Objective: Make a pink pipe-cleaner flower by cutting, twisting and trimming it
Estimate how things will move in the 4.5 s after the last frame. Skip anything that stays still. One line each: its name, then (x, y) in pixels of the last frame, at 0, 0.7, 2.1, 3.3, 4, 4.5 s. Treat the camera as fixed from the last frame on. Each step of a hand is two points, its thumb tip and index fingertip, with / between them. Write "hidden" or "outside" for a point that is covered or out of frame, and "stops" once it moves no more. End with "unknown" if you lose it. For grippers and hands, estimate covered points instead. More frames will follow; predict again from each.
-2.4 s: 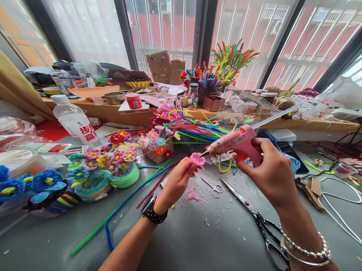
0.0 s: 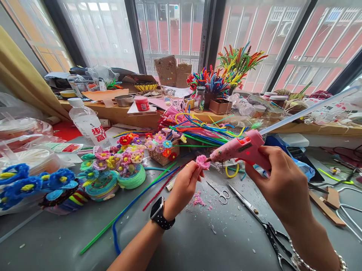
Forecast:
pink pipe-cleaner flower: (203, 162) (202, 162) (158, 139) (172, 142) (180, 146) (186, 149)
pink hot glue gun: (244, 148) (246, 147) (253, 145) (264, 170) (280, 191) (281, 196)
left hand: (200, 169)/(206, 171) (200, 169)/(204, 174) (163, 148)/(170, 150) (176, 150)/(181, 153) (183, 154)/(189, 156) (188, 157)/(192, 159)
right hand: (249, 161)/(253, 150) (248, 161)/(255, 151) (246, 154)/(254, 153) (282, 190)/(267, 170) (291, 204)/(282, 194) (241, 188)/(236, 188)

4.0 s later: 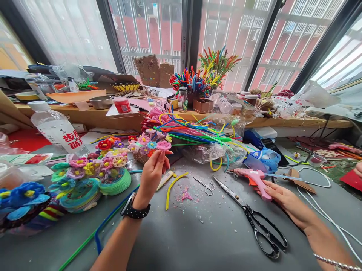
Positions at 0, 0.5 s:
right hand: (263, 187)/(257, 180) (223, 179)/(219, 180)

